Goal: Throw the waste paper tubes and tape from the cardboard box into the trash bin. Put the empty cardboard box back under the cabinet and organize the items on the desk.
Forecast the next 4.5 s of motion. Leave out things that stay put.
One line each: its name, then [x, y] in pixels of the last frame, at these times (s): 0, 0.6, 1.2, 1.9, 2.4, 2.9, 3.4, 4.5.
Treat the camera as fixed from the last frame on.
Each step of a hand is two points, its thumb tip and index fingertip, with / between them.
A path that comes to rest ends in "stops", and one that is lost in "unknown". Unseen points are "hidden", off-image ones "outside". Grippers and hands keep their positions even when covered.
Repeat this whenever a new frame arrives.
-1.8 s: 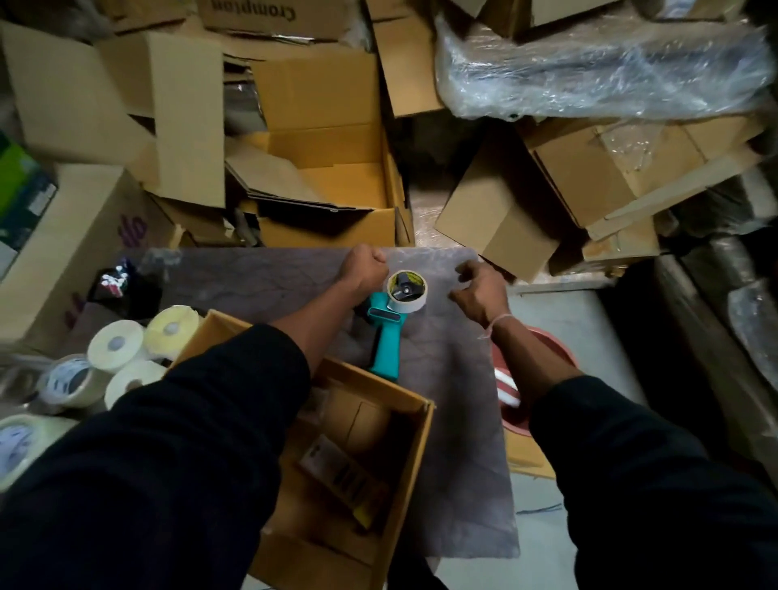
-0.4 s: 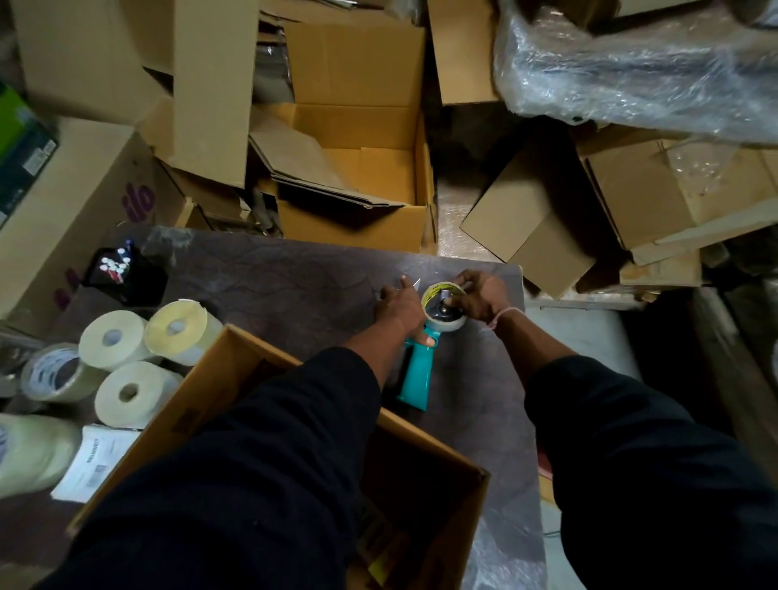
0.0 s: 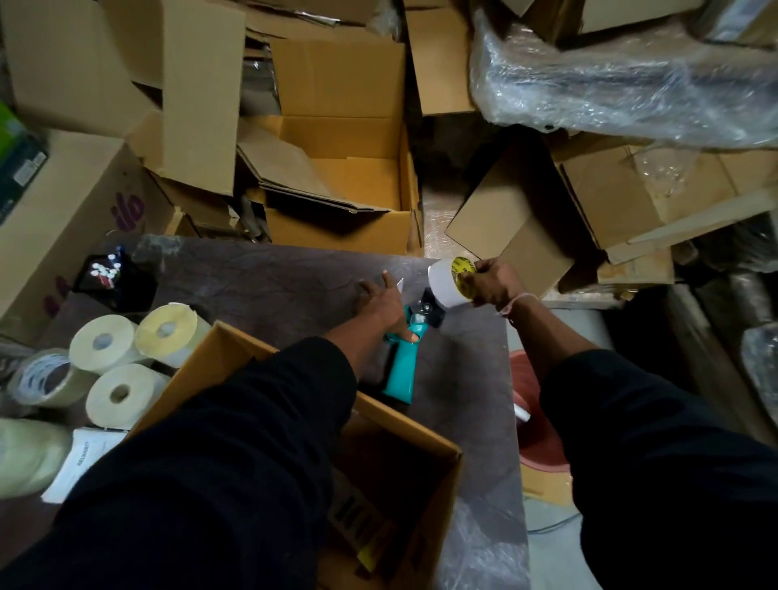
empty tape core with yellow lining: [452, 281] [544, 361] [524, 419] stops
open brown cardboard box: [346, 468] [346, 468] [346, 468] [327, 449] [320, 453] [355, 464] [430, 509] outside
left hand: [415, 339]/[382, 270] [518, 357]/[504, 349] [522, 377]/[510, 378] [275, 385]/[275, 373] [121, 461]/[135, 417] [211, 479]/[138, 389] [341, 503]/[309, 408] outside/[628, 588]
right hand: [464, 275]/[468, 272] [571, 402]/[559, 408] [572, 409]/[559, 412] [316, 408]/[332, 397] [336, 419]/[354, 399] [392, 456]/[422, 447] [511, 543]/[525, 517] outside

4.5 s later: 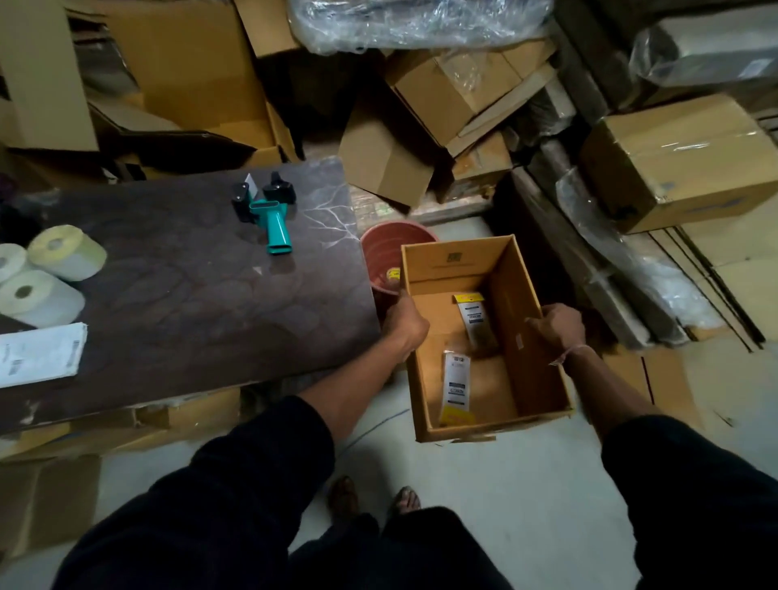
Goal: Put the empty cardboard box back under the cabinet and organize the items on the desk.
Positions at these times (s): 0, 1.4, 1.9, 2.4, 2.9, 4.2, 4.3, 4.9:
open brown cardboard box: [480, 341] [422, 411] [415, 416] [413, 418] [394, 422] stops
left hand: [423, 323]/[420, 298] [388, 410]/[377, 401] [395, 423]/[386, 411] [388, 430]/[386, 410] [394, 416]/[392, 398] [143, 342]/[137, 328] [119, 339]/[115, 326] [17, 314]/[21, 298]
right hand: [527, 320]/[535, 321] [460, 403]/[464, 403] [441, 410]/[444, 408] [433, 415]/[434, 406] [442, 401]/[448, 383] [236, 293]/[252, 279] [205, 293]/[225, 280] [114, 288]/[126, 264]

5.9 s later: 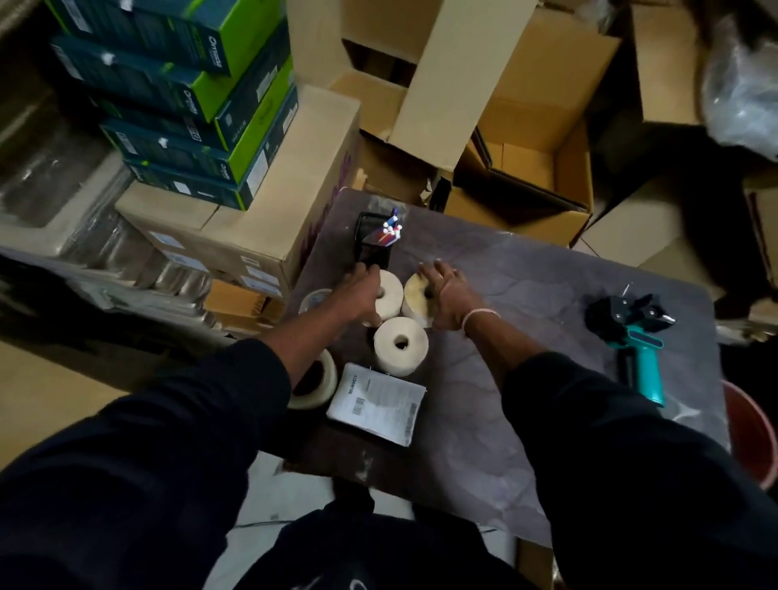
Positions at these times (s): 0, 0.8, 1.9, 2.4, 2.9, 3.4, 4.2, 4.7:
white label roll: [384, 294] [431, 281] [446, 258] [445, 256] stops
yellow label roll: [421, 298] [476, 288] [489, 267] [489, 267] [489, 267] [489, 267] [494, 270] [487, 270]
white label roll: [401, 346] [401, 346] [401, 346] [394, 344] [447, 326] [531, 307] [529, 281] [534, 283]
left hand: [378, 326]/[373, 274] [433, 301]/[424, 262] [435, 258]/[438, 239] [434, 259]/[442, 247] [433, 265]/[441, 250] [464, 284]/[472, 239] [491, 293]/[497, 238] [445, 305]/[444, 295]
right hand: [430, 321]/[425, 262] [475, 308]/[486, 261] [443, 319]/[453, 287] [395, 373]/[398, 316] [439, 345]/[456, 300] [518, 315]/[546, 284] [517, 294]/[541, 250] [469, 296]/[474, 282]

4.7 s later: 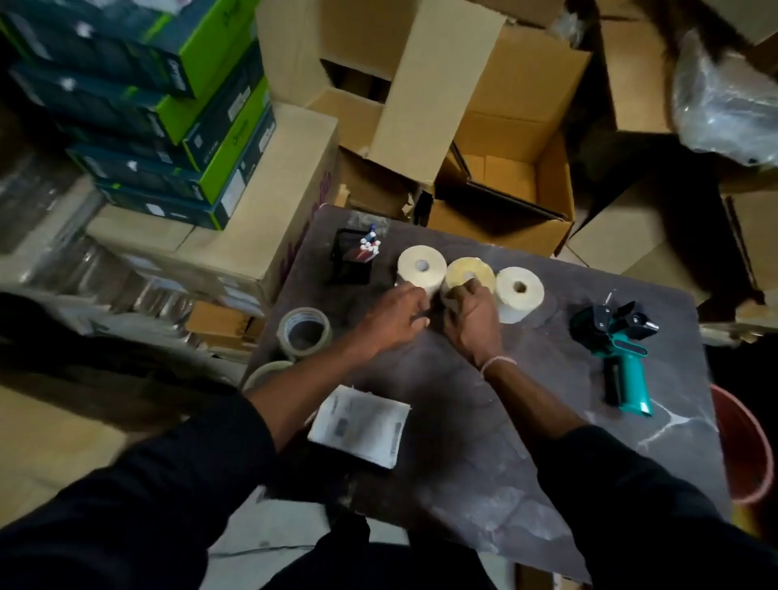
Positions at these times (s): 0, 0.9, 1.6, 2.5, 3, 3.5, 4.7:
thin clear tape roll: [304, 333] [325, 324] [352, 320] [374, 315] stops
thick clear tape roll stack: [266, 378] [266, 378] [281, 380] [322, 305] stops
left hand: [423, 322]/[422, 311] [312, 330]/[285, 349] [280, 362]/[271, 352] [315, 296]/[298, 290] [323, 245]/[327, 256] [334, 251]/[342, 243] [330, 234]/[349, 222]
right hand: [448, 311]/[453, 297] [333, 320]/[345, 316] [364, 317]/[373, 314] [384, 316]/[392, 314] [380, 273]/[379, 259] [349, 257]/[377, 236] [383, 259]/[382, 241]

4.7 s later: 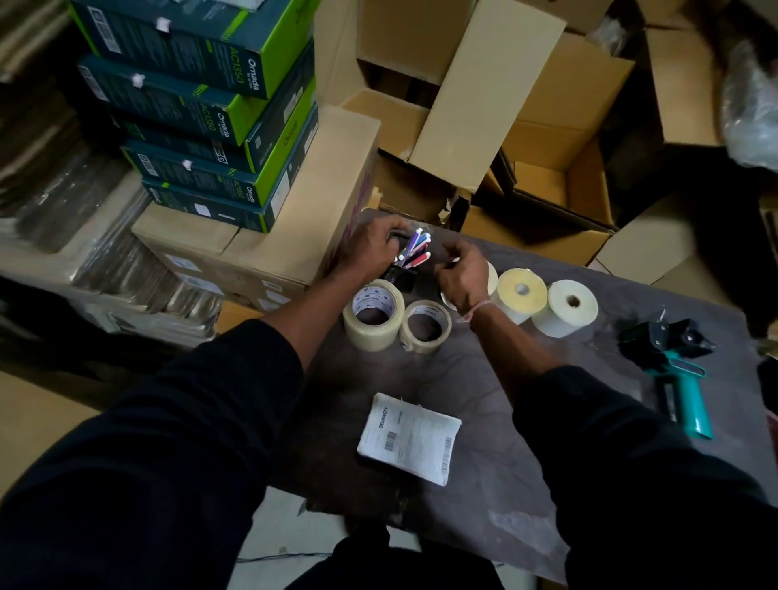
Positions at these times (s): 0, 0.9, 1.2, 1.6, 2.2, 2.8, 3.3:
stack of white shipping labels: [410, 438] [410, 439] [404, 434] [385, 393] [406, 430] [401, 430] [383, 390]
left hand: [390, 242]/[408, 230] [376, 420]/[354, 413] [372, 415]/[362, 398] [355, 385]/[346, 376] [379, 419]/[369, 409] [375, 427]/[369, 397] [352, 378]/[347, 364]
right hand: [441, 269]/[440, 250] [452, 437]/[468, 407] [450, 437]/[460, 423] [426, 396]/[429, 384] [457, 419]/[459, 423] [432, 430]/[440, 410] [414, 382]/[420, 370]

